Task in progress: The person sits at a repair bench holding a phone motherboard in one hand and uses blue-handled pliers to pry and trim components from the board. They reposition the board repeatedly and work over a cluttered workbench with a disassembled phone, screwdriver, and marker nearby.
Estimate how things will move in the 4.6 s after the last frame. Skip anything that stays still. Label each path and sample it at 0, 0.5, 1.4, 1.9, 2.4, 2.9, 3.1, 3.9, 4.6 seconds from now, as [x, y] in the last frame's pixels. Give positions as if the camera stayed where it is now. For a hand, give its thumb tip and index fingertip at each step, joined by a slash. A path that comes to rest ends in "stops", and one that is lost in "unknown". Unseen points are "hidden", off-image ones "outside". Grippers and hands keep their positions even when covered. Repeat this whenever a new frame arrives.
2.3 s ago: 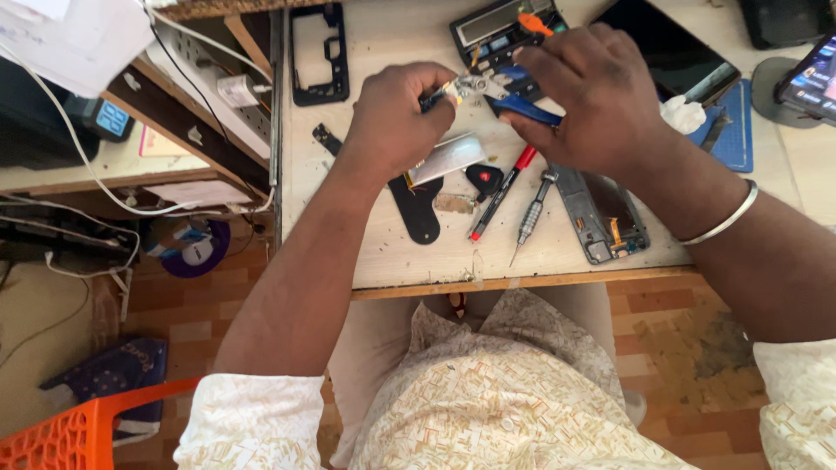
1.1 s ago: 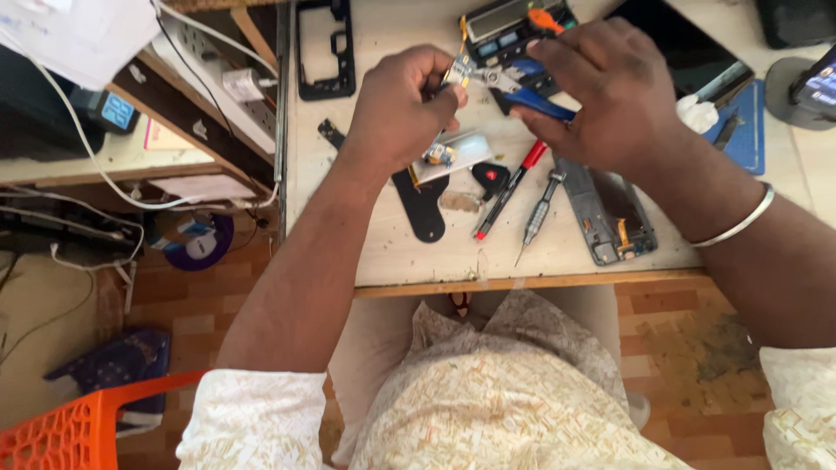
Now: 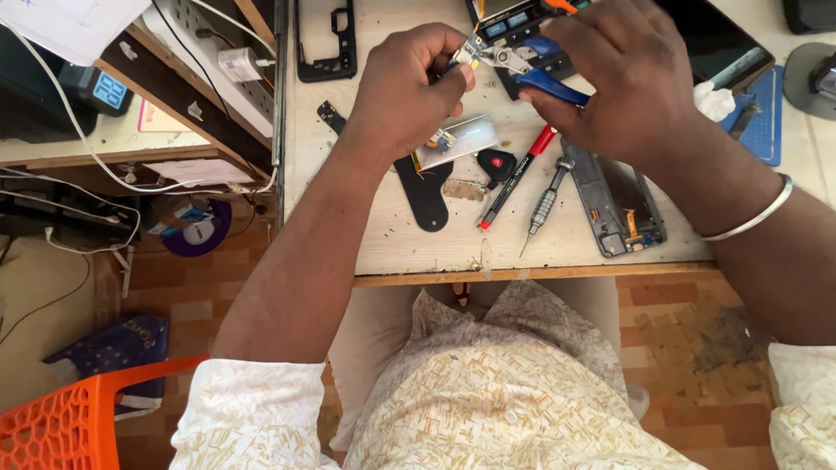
blue phone motherboard: [457, 63] [450, 70] [459, 64] [461, 66] [463, 66] [457, 107] [457, 102] [463, 91] [472, 68]
blue-handled pliers: [528, 67] [525, 70] [533, 59] [531, 59] [532, 61] [529, 65] [531, 59] [523, 86] [529, 69]
left hand: [470, 73]/[469, 60] [464, 77]/[469, 54] [471, 72]/[467, 58] [473, 74]/[468, 60] [475, 72]/[468, 63] [473, 68]/[468, 70] [471, 58]/[467, 58] [460, 48]/[472, 23] [462, 82]/[478, 22]
right hand: [539, 98]/[556, 36] [542, 101]/[555, 35] [547, 92]/[567, 32] [543, 93]/[564, 31] [543, 93]/[563, 33] [540, 94]/[562, 34] [544, 90]/[567, 37] [531, 114]/[547, 60] [541, 100]/[558, 35]

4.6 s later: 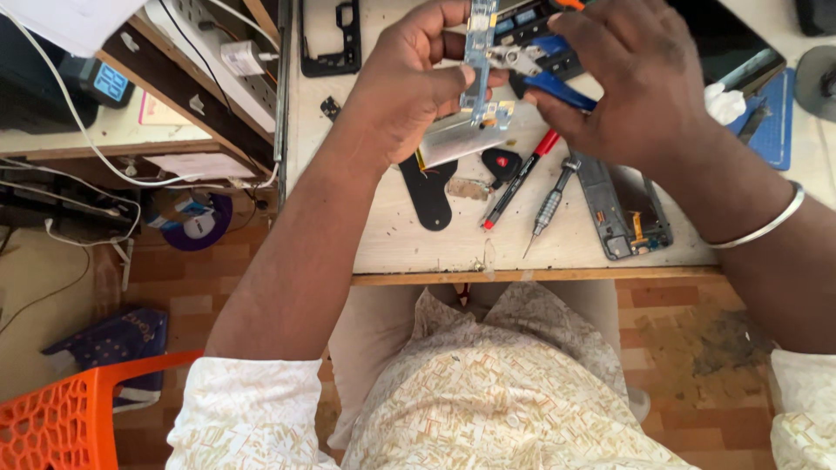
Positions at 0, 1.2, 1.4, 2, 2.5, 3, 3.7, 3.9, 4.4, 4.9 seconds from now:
blue phone motherboard: [478, 65] [474, 71] [467, 76] [462, 71] [458, 70] [460, 116] [445, 66] [440, 64] [475, 54] [477, 43]
blue-handled pliers: [536, 68] [532, 73] [528, 79] [531, 79] [534, 79] [549, 55] [554, 41] [543, 49] [537, 57] [537, 59]
left hand: [467, 79]/[485, 19] [472, 84]/[486, 49] [468, 87]/[483, 56] [468, 73]/[468, 25] [470, 70]/[466, 21] [478, 80]/[454, 41] [461, 66]/[450, 48] [448, 41]/[457, 32] [469, 50]/[461, 41] [483, 62]/[467, 47]
right hand: [547, 99]/[566, 33] [548, 103]/[563, 40] [546, 109]/[556, 44] [542, 110]/[557, 46] [539, 109]/[554, 51] [542, 90]/[563, 39] [546, 86]/[570, 26] [547, 86]/[574, 24] [546, 95]/[576, 27] [540, 97]/[568, 36]

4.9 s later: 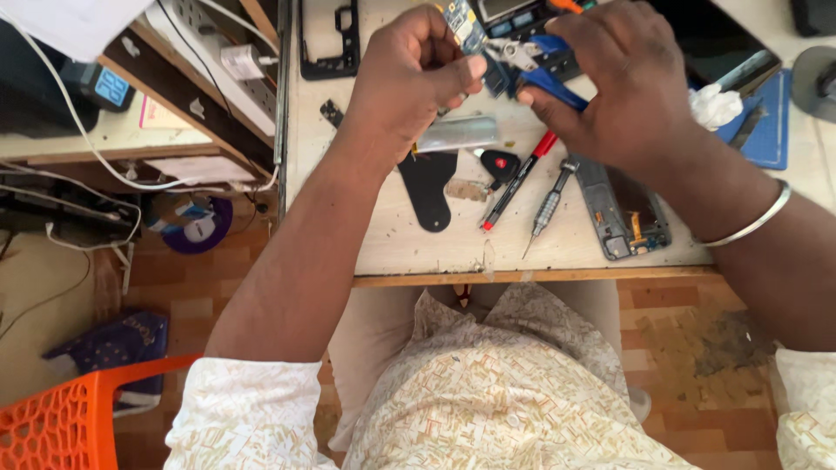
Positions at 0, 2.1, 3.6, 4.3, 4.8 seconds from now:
blue phone motherboard: [475, 46] [453, 53] [464, 63] [457, 68] [462, 70]
blue-handled pliers: [534, 61] [622, 24] [537, 62] [533, 77] [535, 80]
left hand: [481, 64]/[465, 50] [450, 48]/[441, 35] [472, 77]/[476, 42] [467, 74]/[475, 50] [468, 74]/[471, 53]
right hand: [538, 99]/[565, 38] [579, 65]/outside [538, 98]/[567, 33] [533, 111]/[549, 45] [533, 111]/[547, 48]

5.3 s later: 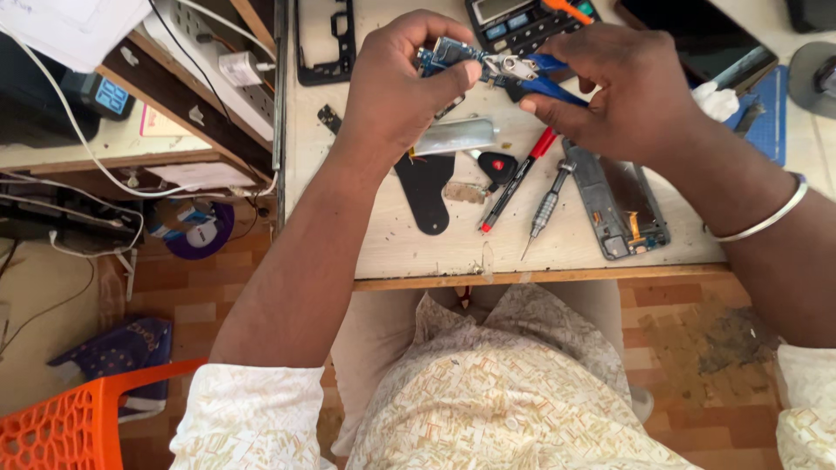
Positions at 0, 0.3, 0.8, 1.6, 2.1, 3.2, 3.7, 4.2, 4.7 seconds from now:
blue phone motherboard: [457, 57] [461, 73] [462, 69] [462, 65] [455, 60] [459, 68] [460, 69] [460, 69] [473, 76]
left hand: [476, 72]/[466, 44] [478, 85]/[476, 67] [467, 81]/[472, 60] [462, 71]/[462, 56] [450, 67]/[458, 50] [453, 69]/[458, 53] [454, 71]/[459, 57] [455, 69]/[460, 55] [466, 76]/[475, 62]
right hand: [531, 113]/[546, 50] [541, 126]/[543, 67] [534, 116]/[546, 49] [533, 109]/[550, 43] [536, 108]/[556, 42] [535, 109]/[551, 49] [534, 112]/[550, 50] [534, 118]/[542, 57] [550, 121]/[549, 72]

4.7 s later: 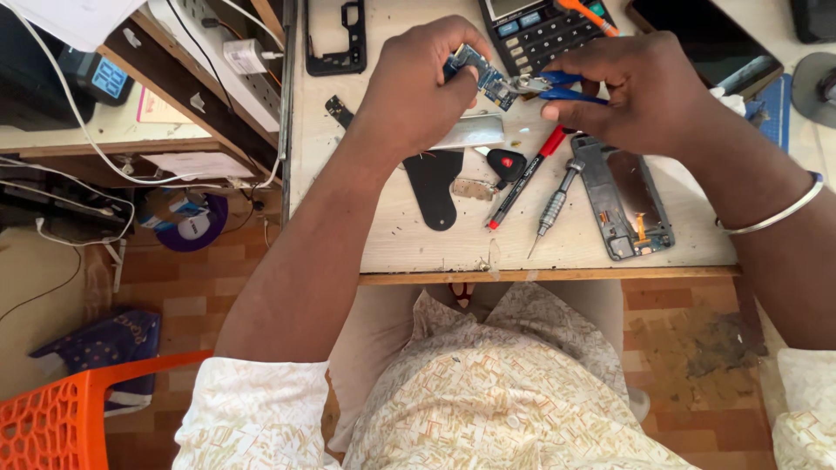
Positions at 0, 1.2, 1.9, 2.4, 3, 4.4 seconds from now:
blue phone motherboard: [481, 73] [458, 55] [473, 73] [478, 59] stops
blue-handled pliers: [549, 86] [551, 64] [551, 63] [538, 77] stops
left hand: [475, 74]/[484, 59] [449, 56]/[452, 31] [464, 81]/[465, 55] [475, 80]/[473, 35] [473, 88]/[485, 35] [486, 74]/[484, 57]
right hand: [555, 121]/[556, 73] [547, 100]/[571, 37] [549, 99]/[572, 38] [544, 107]/[565, 46] [546, 100]/[567, 38] [545, 104]/[567, 48]

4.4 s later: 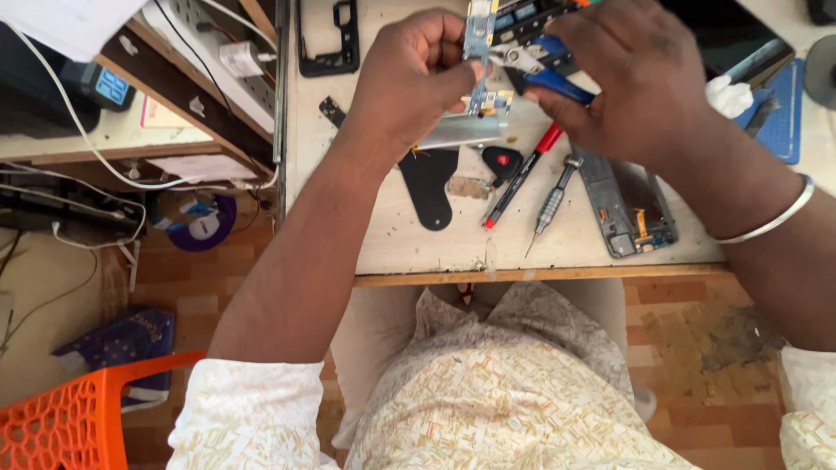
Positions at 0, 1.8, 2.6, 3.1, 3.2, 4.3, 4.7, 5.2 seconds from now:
blue phone motherboard: [478, 55] [466, 41] [469, 52] [458, 48] [456, 50] [477, 57] stops
left hand: [483, 68]/[481, 52] [470, 61]/[468, 46] [472, 54]/[472, 54] [459, 53]/[461, 49] [458, 52]/[462, 47] [481, 92]/[493, 46] [486, 93]/[496, 50] [478, 82]/[497, 48]

